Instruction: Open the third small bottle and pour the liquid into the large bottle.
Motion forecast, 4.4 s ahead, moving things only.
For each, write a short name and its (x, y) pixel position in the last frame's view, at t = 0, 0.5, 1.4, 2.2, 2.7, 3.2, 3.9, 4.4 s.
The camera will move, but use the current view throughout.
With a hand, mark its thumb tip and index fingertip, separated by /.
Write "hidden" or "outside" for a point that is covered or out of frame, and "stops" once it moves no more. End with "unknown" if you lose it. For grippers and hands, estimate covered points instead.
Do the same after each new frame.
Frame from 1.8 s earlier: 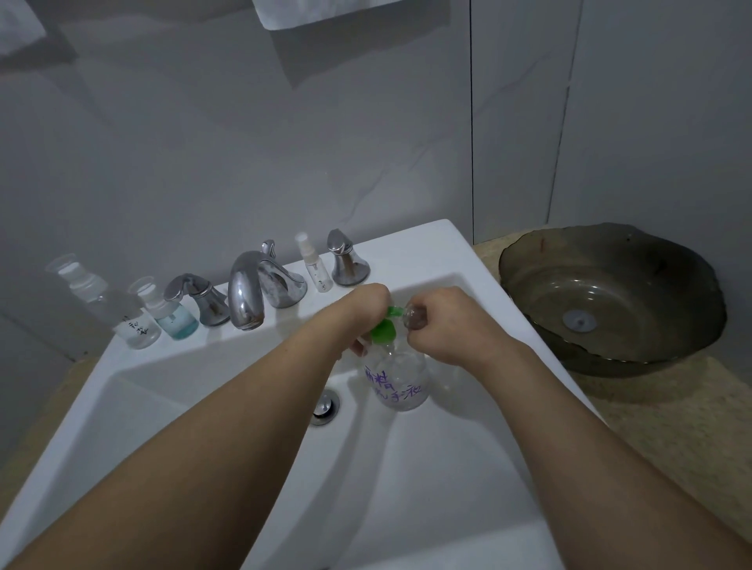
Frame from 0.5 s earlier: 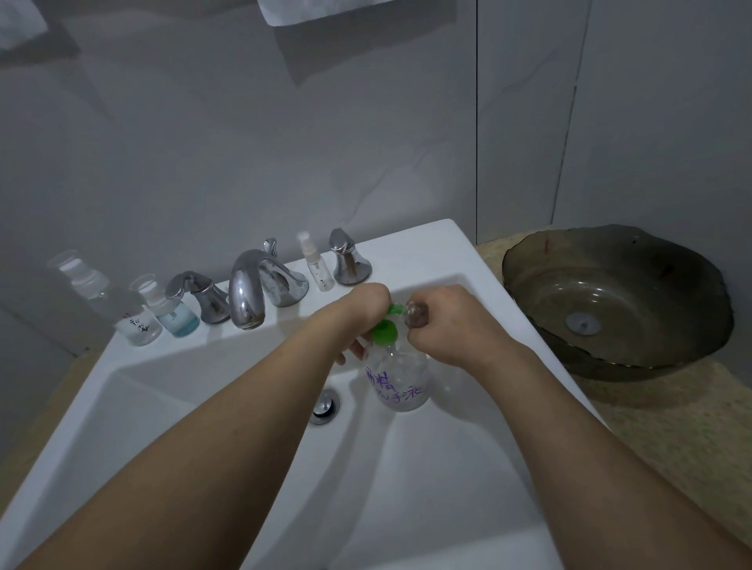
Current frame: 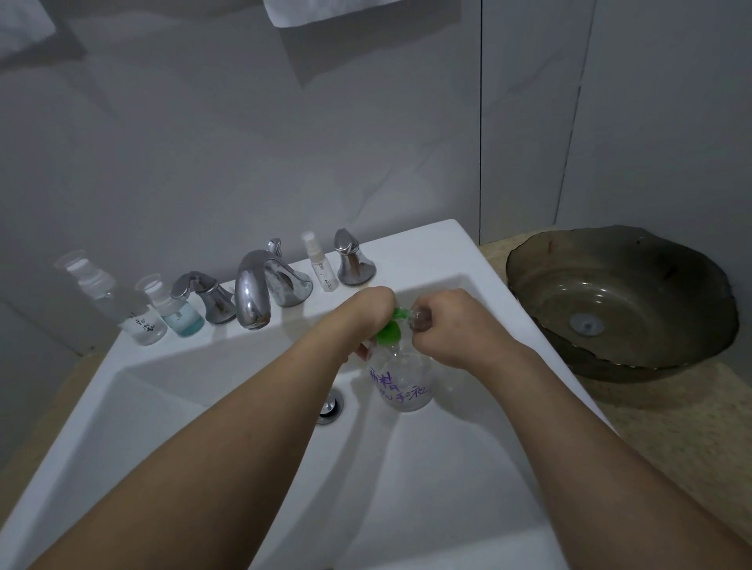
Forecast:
left hand: (385, 312)/(394, 332) (381, 311)/(392, 329) (381, 311)/(391, 331) (394, 301)/(393, 335) (376, 326)/(386, 335) (382, 306)/(386, 328) (385, 298)/(387, 330) (378, 315)/(383, 331)

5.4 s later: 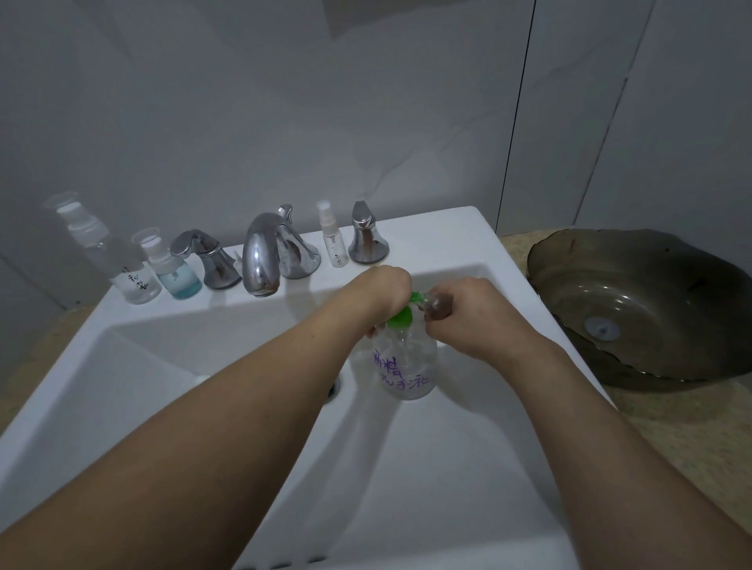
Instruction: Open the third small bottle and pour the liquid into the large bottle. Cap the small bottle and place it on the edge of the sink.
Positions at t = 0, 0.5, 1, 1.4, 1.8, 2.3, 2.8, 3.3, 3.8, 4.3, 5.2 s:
small clear bottle: (438, 304) (438, 303) (438, 306) (438, 304) (438, 304) (437, 307) (444, 311) (440, 312) (440, 311) (444, 305) (372, 328)
left hand: (384, 307)/(392, 320) (403, 276)/(399, 316) (381, 307)/(391, 315) (400, 278)/(397, 316) (391, 291)/(397, 313) (399, 280)/(403, 310) (399, 280)/(403, 308) (382, 303)/(393, 317) (394, 282)/(401, 309) (390, 269)/(402, 298) (259, 323)/(272, 344)
right hand: (432, 323)/(429, 321) (433, 320)/(439, 325) (433, 327)/(434, 327) (435, 322)/(442, 327) (434, 321)/(442, 327) (435, 325)/(440, 329) (435, 330)/(428, 321) (434, 328)/(428, 322) (435, 329)/(426, 320) (438, 324)/(433, 320) (328, 326)/(336, 330)

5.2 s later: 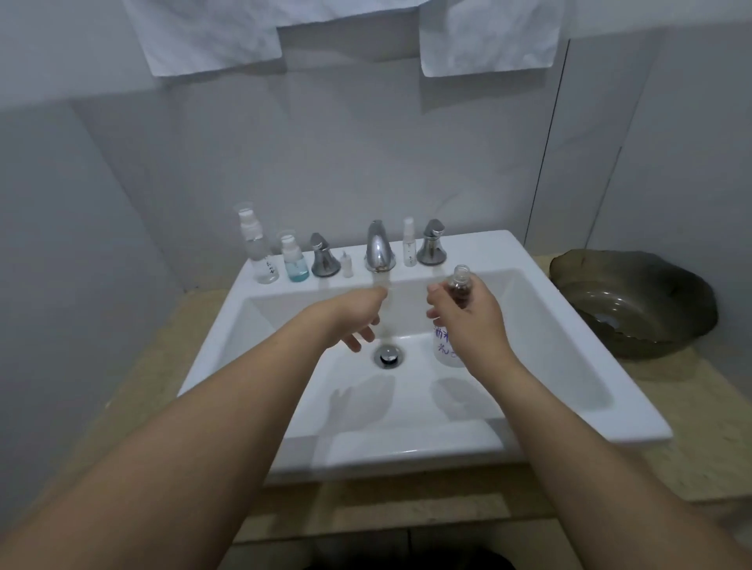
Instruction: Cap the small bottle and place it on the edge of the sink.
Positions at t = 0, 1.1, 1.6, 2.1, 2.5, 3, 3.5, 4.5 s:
small clear bottle: (459, 288) (388, 301) (383, 304) (372, 325) stops
white spray cap: (347, 266) (345, 262) (349, 280) (340, 302) (351, 317) (350, 317) (346, 312) (351, 317)
left hand: (383, 286)/(378, 306) (352, 267)/(343, 274) (354, 283)/(350, 293) (343, 300)/(347, 305) (352, 305)/(346, 316) (350, 300)/(341, 320) (349, 313)/(353, 309) (352, 303)/(349, 310)
right hand: (433, 285)/(435, 290) (375, 304)/(379, 309) (375, 316)/(376, 315) (368, 337)/(368, 335) (361, 338)/(367, 338) stops

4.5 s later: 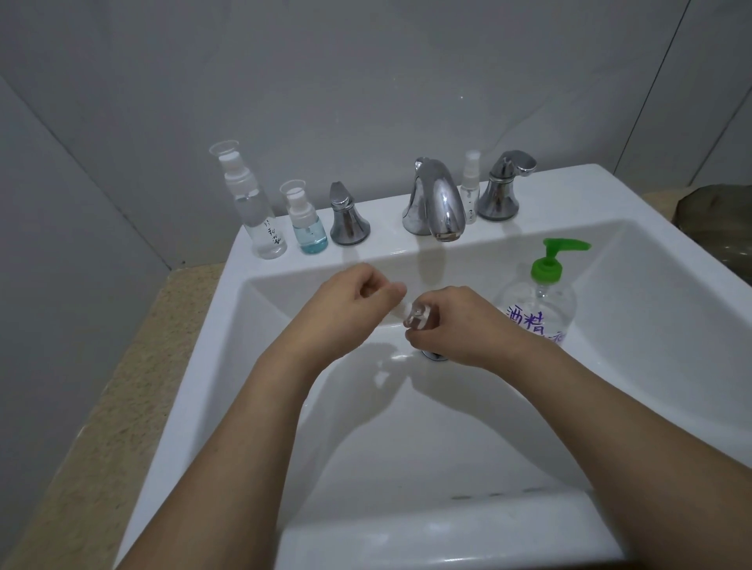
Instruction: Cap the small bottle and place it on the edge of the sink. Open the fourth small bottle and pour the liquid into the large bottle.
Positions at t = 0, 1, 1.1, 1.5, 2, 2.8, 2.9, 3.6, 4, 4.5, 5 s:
small clear bottle: (422, 316) (419, 306) (419, 293) hidden hidden hidden (397, 211) stops
white spray cap: (399, 307) (389, 287) (386, 265) (389, 185) (386, 171) hidden hidden hidden (388, 176) stops
slim clear bottle: (469, 202) (469, 202) (469, 202) (469, 202) (469, 202) (469, 202) (471, 200) (474, 165) (391, 234) (417, 302) (416, 318)
white spray cap: (471, 166) (471, 166) (471, 166) (471, 166) (471, 166) (471, 166) (469, 164) (448, 149) (356, 255) (385, 296) (389, 317)
left hand: (401, 287)/(395, 297) (403, 293)/(397, 290) (399, 268)/(391, 272) (388, 181)/(378, 191) (384, 175)/(379, 185) (473, 139)/(472, 120) (477, 159)/(474, 137) (436, 138)/(438, 124) (348, 255)/(351, 243) (381, 290)/(392, 285) (387, 289)/(379, 334)
right hand: (411, 333)/(416, 333) (398, 323)/(407, 306) (398, 314)/(409, 279) (407, 306)/(412, 275) (414, 307)/(418, 270) (420, 307)/(426, 276) (421, 307)/(427, 276) (416, 311)/(421, 286) (412, 322)/(412, 292) (405, 320)/(403, 293) (407, 332)/(412, 324)

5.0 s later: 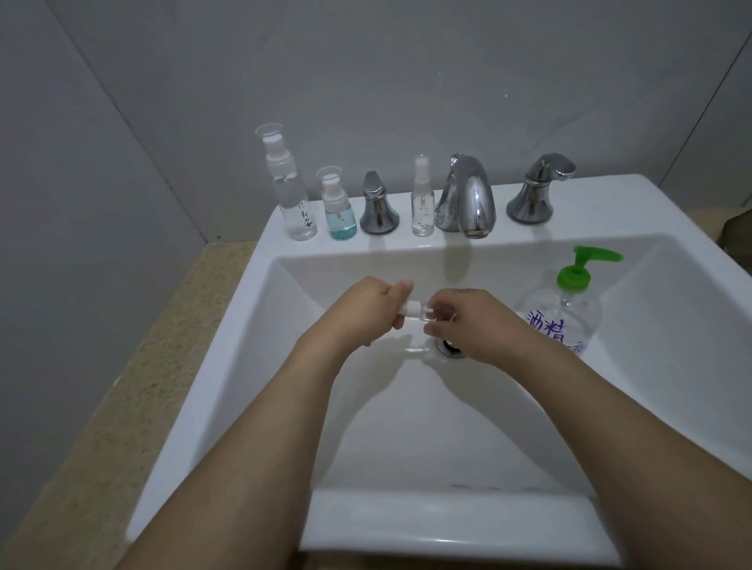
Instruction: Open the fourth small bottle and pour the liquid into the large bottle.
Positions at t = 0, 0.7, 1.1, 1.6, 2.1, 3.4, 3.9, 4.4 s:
slim clear bottle: (435, 313) (442, 312) (481, 308) (605, 311) (595, 288) (603, 278) (607, 276) (601, 279)
white spray cap: (409, 308) (407, 304) (425, 306) (526, 232) (510, 203) (520, 206) stops
large clear bottle with green pump: (562, 315) (562, 315) (562, 315) (562, 315) (562, 315) (570, 323) (592, 321) (591, 322)
left hand: (410, 281)/(397, 324) (430, 309)/(411, 310) (430, 286)/(428, 320) (546, 247)/(536, 259) (511, 204)/(513, 230) (563, 272)/(553, 270) (581, 252)/(592, 261) (574, 256)/(596, 262)
right hand: (425, 325)/(430, 318) (431, 325)/(431, 315) (478, 321)/(472, 306) (609, 322)/(611, 313) (619, 298)/(615, 292) (621, 289)/(611, 278) (617, 280)/(619, 276) (618, 284)/(613, 277)

